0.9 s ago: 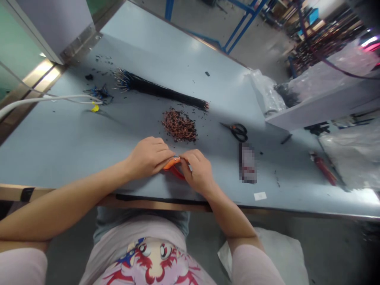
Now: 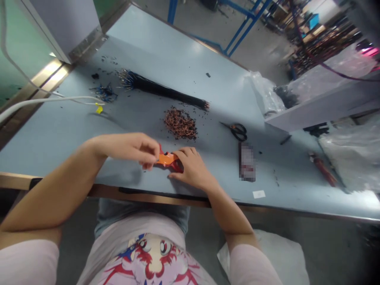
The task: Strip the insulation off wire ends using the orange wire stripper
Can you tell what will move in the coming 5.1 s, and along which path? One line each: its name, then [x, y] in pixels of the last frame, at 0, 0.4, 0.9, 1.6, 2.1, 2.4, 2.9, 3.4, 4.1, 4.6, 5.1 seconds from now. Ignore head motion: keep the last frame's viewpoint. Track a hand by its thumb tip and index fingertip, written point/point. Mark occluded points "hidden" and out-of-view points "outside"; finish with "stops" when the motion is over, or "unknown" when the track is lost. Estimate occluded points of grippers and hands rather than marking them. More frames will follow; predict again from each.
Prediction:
orange wire stripper: [172, 161] [201, 140] [194, 140] [191, 144] [189, 152] [189, 154] [189, 155] [189, 155] [188, 152] [191, 145] [214, 134]
short wire piece: hidden hidden [167, 128] [174, 138] [179, 150] [178, 154] [178, 155] hidden hidden [175, 143] hidden
left hand: [158, 163]/[156, 165] [161, 150]/[159, 153] [165, 130]/[165, 128] [172, 140]/[170, 141] [178, 150]/[180, 148] [177, 153]/[181, 151] [177, 154]/[182, 153] [177, 155]/[182, 153] [176, 152]/[179, 152] [173, 144]/[173, 144] [170, 144]/[169, 145]
right hand: [170, 173]/[173, 155] [197, 146]/[198, 139] [197, 145]/[185, 143] [187, 155]/[181, 148] [196, 159]/[178, 160] [195, 161]/[180, 164] [194, 161]/[179, 166] [192, 158]/[180, 166] [189, 152]/[181, 164] [199, 137]/[185, 149] [221, 130]/[206, 135]

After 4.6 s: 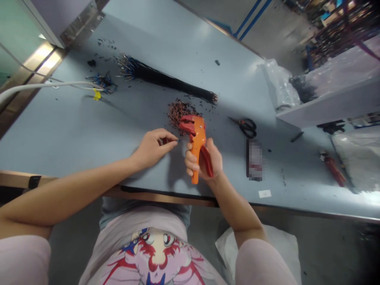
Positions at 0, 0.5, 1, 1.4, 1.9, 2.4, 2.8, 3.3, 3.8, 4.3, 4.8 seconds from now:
orange wire stripper: [198, 142] [223, 132] [202, 141] [223, 129] [218, 129] [222, 128] [216, 129] [216, 129] [211, 128] stops
left hand: [177, 142]/[177, 142] [174, 141]/[173, 142] [167, 120]/[166, 125] [171, 136]/[167, 137] [133, 101]/[131, 97] [164, 140]/[157, 143] [169, 138]/[166, 136] [166, 108]/[163, 96] [182, 91]/[180, 78] [181, 91]/[179, 78] [181, 83]/[178, 78]
right hand: [206, 135]/[191, 147] [232, 127]/[215, 132] [209, 151]/[197, 148] [224, 135]/[213, 130] [214, 138]/[207, 130] [216, 137]/[210, 129] [213, 135]/[206, 130] [216, 129]/[212, 130] [211, 127]/[209, 127] stops

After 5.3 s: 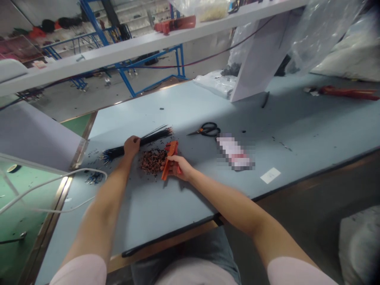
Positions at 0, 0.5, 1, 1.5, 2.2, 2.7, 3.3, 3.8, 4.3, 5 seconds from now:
orange wire stripper: [170, 158] [171, 159] [170, 159] [170, 159] [170, 159] [179, 154] [187, 149] stops
right hand: [168, 158]/[165, 160] [167, 159]/[166, 160] [168, 158]/[166, 160] [168, 159]/[165, 160] [168, 159]/[166, 160] [170, 154]/[174, 157] [177, 147]/[182, 144] [161, 119]/[162, 122] stops

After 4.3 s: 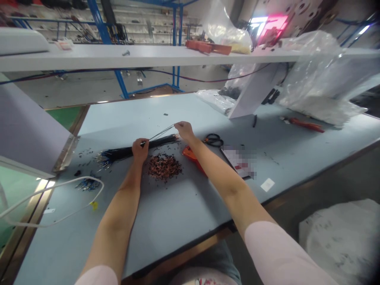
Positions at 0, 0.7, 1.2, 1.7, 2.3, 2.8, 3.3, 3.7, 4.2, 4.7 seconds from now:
single black wire: [154, 138] [155, 139] [155, 139] [156, 138] [154, 138] [159, 141] [182, 136] [209, 121] [233, 125] [225, 127]
left hand: [147, 141]/[147, 141] [146, 140]/[147, 141] [148, 141]/[149, 142] [150, 142]/[151, 143] [148, 141]/[149, 142] [151, 142]/[152, 142] [144, 144]/[147, 143] [145, 147]/[147, 143] [179, 140]/[176, 137] [188, 140]/[187, 136]
right hand: [175, 124]/[175, 129] [175, 126]/[174, 128] [176, 127]/[175, 130] [173, 124]/[171, 127] [173, 146]/[172, 145] [187, 133]/[186, 135] [208, 134]/[207, 134] [234, 143]/[234, 145] [242, 145]/[243, 145] [240, 145]/[239, 145]

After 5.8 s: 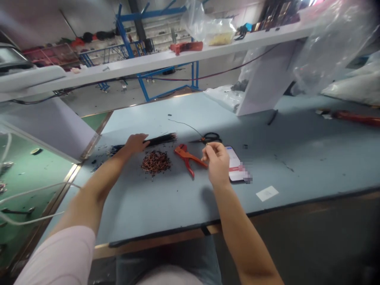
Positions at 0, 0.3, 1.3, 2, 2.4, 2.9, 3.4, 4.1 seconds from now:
single black wire: [195, 130] [187, 134] [190, 134] [192, 135] [199, 131] [208, 125] [166, 132] [126, 187]
left hand: [149, 142]/[148, 135] [143, 147]/[144, 141] unknown
right hand: [207, 146]/[208, 146] [200, 148]/[202, 149] [203, 147]/[206, 147] [203, 147]/[205, 147] [206, 144]/[210, 145] [222, 141]/[224, 143] [169, 179]/[169, 178] [172, 170]/[174, 172]

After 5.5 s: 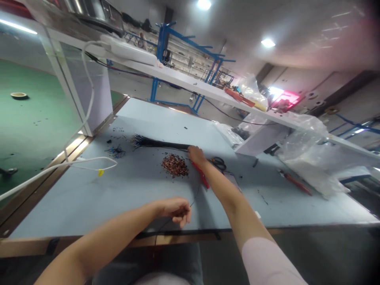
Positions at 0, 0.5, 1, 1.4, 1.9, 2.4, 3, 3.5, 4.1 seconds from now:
orange wire stripper: [201, 174] [201, 174] [201, 174] [201, 174] [201, 170] [214, 165] [219, 180] [213, 173] [213, 173]
single black wire: [178, 214] [183, 209] [183, 210] [182, 211] [177, 188] [163, 165] stops
single black wire: hidden hidden hidden [171, 149] [174, 152] [180, 151] [187, 155] stops
left hand: [189, 210]/[188, 222] [189, 209]/[189, 220] [188, 210]/[189, 220] [190, 209]/[190, 220] [180, 172]/[184, 179] [167, 162]/[171, 167] stops
right hand: [187, 154]/[188, 150] [185, 149]/[186, 145] [182, 154]/[182, 150] [186, 152]/[187, 149] [198, 172]/[205, 167] [210, 170]/[214, 166] [201, 173]/[207, 165] [183, 161]/[191, 157] [186, 168]/[189, 163]

